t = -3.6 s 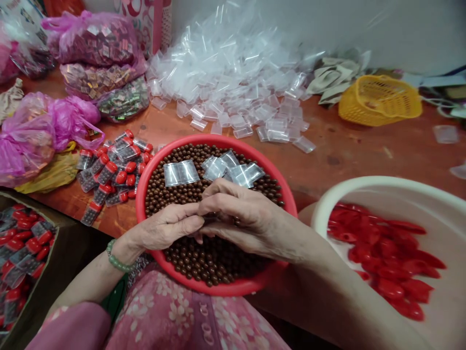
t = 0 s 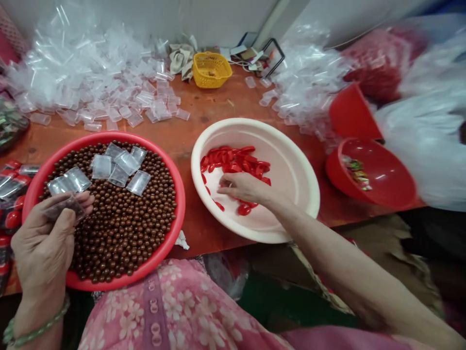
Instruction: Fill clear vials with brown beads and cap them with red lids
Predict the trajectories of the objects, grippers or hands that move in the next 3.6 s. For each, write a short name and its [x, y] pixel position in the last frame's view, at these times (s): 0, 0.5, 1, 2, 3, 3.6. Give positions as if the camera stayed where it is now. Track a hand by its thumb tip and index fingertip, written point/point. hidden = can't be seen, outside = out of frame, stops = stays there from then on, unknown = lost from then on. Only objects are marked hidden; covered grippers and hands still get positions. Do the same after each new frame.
clear plastic vial: [64, 209] [70, 211] [95, 224] [94, 229] [94, 232] [86, 232]
red lid: hidden hidden [174, 195] [102, 216] [91, 222] [86, 222]
left hand: [79, 206]/[72, 195] [84, 211]/[80, 198] [114, 221]/[111, 219] [109, 225]/[115, 214] [116, 236]/[112, 239] [103, 236]/[108, 246]
right hand: [218, 189]/[221, 190] [203, 193]/[207, 190] [190, 207]/[192, 207] [109, 222]/[91, 212] [99, 225]/[82, 224] [89, 275]/[71, 218]

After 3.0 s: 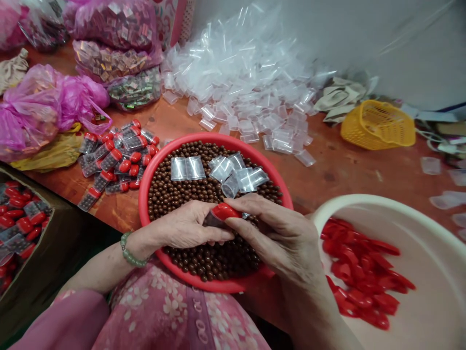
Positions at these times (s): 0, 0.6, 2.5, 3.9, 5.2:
red lid: [226, 211] [220, 207] [204, 196] hidden hidden
clear plastic vial: [195, 168] [195, 168] [195, 168] [207, 187] [201, 202]
left hand: [236, 239]/[225, 237] [244, 236]/[224, 241] [203, 177]/[205, 206] [187, 207]/[184, 172] [208, 209]/[213, 200]
right hand: [228, 218]/[220, 208] [195, 253]/[215, 197] [199, 207]/[200, 182] [200, 199]/[204, 183] [213, 195]/[208, 216]

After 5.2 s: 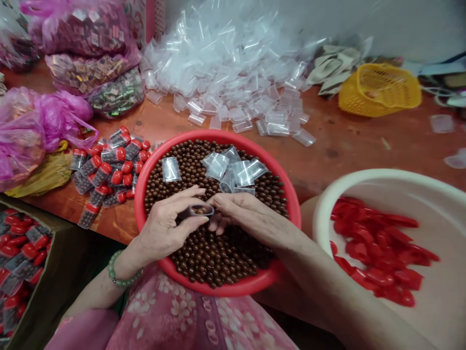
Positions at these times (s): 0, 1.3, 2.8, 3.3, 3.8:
clear plastic vial: [197, 211] [189, 219] [192, 222] [195, 221] [188, 212]
left hand: [205, 217]/[210, 206] [204, 234]/[203, 210] [212, 234]/[218, 226] [210, 235]/[214, 232] [207, 226]/[212, 217]
right hand: [208, 202]/[208, 222] [214, 212]/[205, 209] [200, 261]/[188, 202] unknown

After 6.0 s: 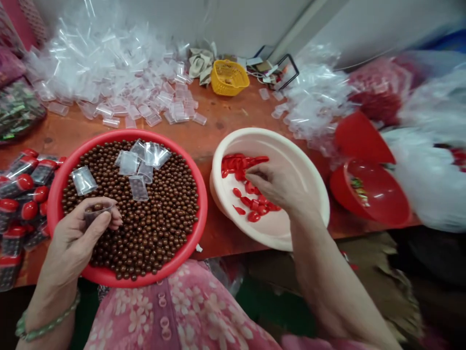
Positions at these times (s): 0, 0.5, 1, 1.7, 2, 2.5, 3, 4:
clear plastic vial: [99, 215] [115, 221] [110, 222] [101, 213] [106, 215] [103, 221] [107, 220] [108, 227]
red lid: hidden hidden [176, 192] [119, 211] [127, 212] [119, 199] [116, 201] [109, 211]
left hand: [110, 213]/[112, 205] [128, 229]/[131, 209] [127, 231]/[129, 216] [119, 217]/[118, 208] [121, 221]/[124, 211] [116, 229]/[125, 220] [116, 228]/[126, 216] [121, 232]/[123, 232]

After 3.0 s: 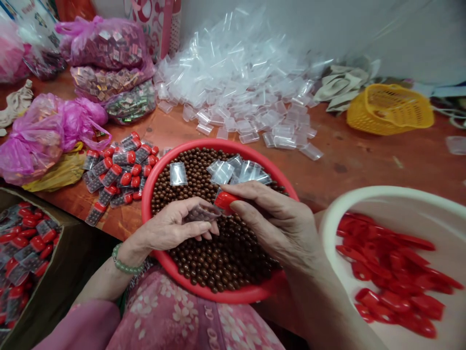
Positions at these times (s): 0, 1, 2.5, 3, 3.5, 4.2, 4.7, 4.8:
clear plastic vial: [204, 214] [202, 220] [193, 208] [205, 216] [185, 213] [135, 166] hidden hidden
red lid: [226, 201] [212, 207] [198, 197] [210, 205] [188, 201] hidden hidden hidden
clear plastic vial: [178, 174] [178, 174] [178, 174] [178, 174] [178, 174] [178, 174] [179, 185] [178, 189]
left hand: [218, 227]/[220, 219] [218, 233]/[212, 231] [208, 217]/[205, 224] [226, 229]/[222, 227] [212, 221]/[215, 203] [141, 167]/[138, 158] [171, 199]/[172, 189] [174, 199]/[174, 191]
right hand: [232, 202]/[218, 191] [217, 214]/[210, 210] [188, 221]/[194, 190] [201, 227]/[205, 191] [180, 229]/[179, 188] [192, 179]/[192, 169] [187, 181]/[184, 185] [184, 190]/[181, 189]

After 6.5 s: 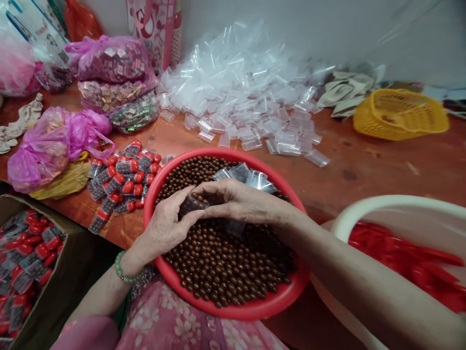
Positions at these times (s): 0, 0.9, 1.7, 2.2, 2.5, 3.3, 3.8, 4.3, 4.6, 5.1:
clear plastic vial: [194, 204] [193, 210] [191, 206] [187, 207] [190, 215] [191, 214] [184, 211] [181, 211] [186, 212] [188, 214]
handful of red lids: hidden hidden hidden hidden hidden hidden hidden [241, 193] [256, 207] [254, 206]
left hand: [201, 211]/[202, 189] [201, 218]/[200, 220] [202, 221]/[202, 210] [201, 218]/[202, 209] [201, 225]/[204, 211] [205, 222]/[202, 209] [197, 217]/[196, 206] [194, 216]/[196, 209] [197, 217]/[199, 211] [199, 219]/[201, 212]
right hand: [197, 215]/[186, 207] [200, 220]/[201, 214] [257, 210]/[250, 207] [306, 232]/[304, 238] unknown

